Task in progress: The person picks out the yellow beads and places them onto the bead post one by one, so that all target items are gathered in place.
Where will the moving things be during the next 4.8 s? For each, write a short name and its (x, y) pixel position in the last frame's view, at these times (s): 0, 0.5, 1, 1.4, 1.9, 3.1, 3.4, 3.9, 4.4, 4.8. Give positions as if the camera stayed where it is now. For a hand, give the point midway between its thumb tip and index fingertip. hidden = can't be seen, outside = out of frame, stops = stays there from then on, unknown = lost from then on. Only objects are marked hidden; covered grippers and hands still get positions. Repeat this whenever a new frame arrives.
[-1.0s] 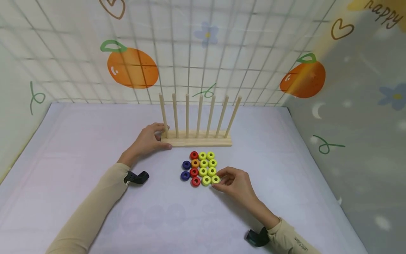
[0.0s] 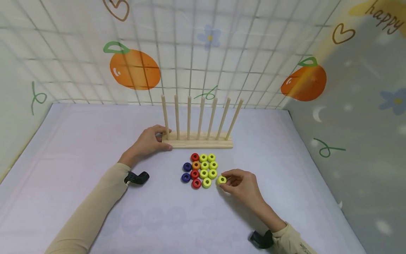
yellow bead: (221, 181) (235, 170) (241, 159) (243, 145) (248, 131) (248, 99) (245, 97) (243, 101) (226, 139) (226, 139)
right hand: (219, 180) (233, 170) (239, 159) (241, 145) (246, 132) (246, 99) (243, 97) (240, 101) (245, 105) (246, 116)

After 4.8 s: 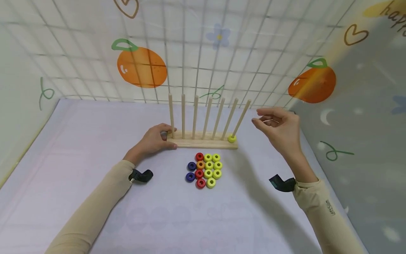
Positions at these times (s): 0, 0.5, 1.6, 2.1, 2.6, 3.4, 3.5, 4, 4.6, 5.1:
yellow bead: (211, 183) (211, 183) (211, 183) (211, 183) (210, 183) (209, 185) (212, 185) (228, 177) (241, 165) (244, 156)
right hand: (253, 117) (248, 139) (226, 179) (214, 183) (208, 184) (208, 185) (210, 185) (226, 178) (239, 166) (242, 157)

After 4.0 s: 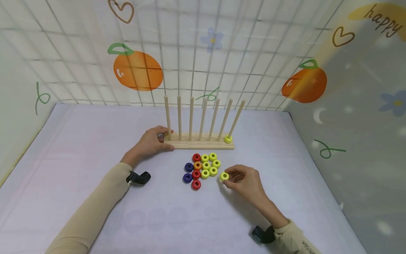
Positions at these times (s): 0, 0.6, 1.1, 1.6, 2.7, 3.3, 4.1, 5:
yellow bead: (225, 176) (237, 165) (240, 155) (246, 144) (250, 112) (249, 101) (245, 100) (245, 101)
right hand: (223, 177) (235, 165) (238, 156) (245, 144) (249, 113) (248, 102) (243, 101) (243, 102)

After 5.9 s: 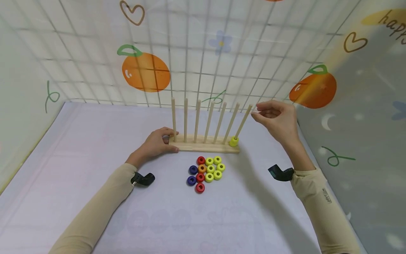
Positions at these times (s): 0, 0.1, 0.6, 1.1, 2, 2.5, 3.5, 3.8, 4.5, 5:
yellow bead: (221, 167) (221, 167) (221, 167) (221, 167) (221, 167) (221, 167) (220, 166) (223, 166) (233, 162) (238, 160)
right hand: (253, 112) (253, 114) (251, 131) (244, 148) (226, 165) (220, 166) (219, 167) (221, 167) (231, 162) (236, 159)

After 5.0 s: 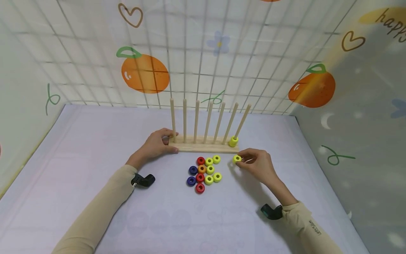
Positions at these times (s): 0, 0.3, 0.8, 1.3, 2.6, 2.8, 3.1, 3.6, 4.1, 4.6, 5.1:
yellow bead: (237, 159) (241, 157) (245, 152) (250, 144) (255, 125) (255, 120) (255, 114) (252, 105) (251, 104) (249, 107) (236, 137)
right hand: (235, 159) (238, 157) (243, 153) (249, 144) (254, 125) (254, 121) (254, 115) (250, 105) (249, 104) (248, 108) (252, 112)

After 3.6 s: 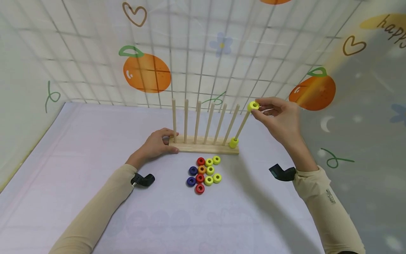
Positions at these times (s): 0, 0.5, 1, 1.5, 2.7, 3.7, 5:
yellow bead: (254, 107) (252, 105) (251, 108) (236, 138) stops
right hand: (252, 107) (250, 105) (249, 109) (253, 113) (239, 145) (220, 159) (214, 160)

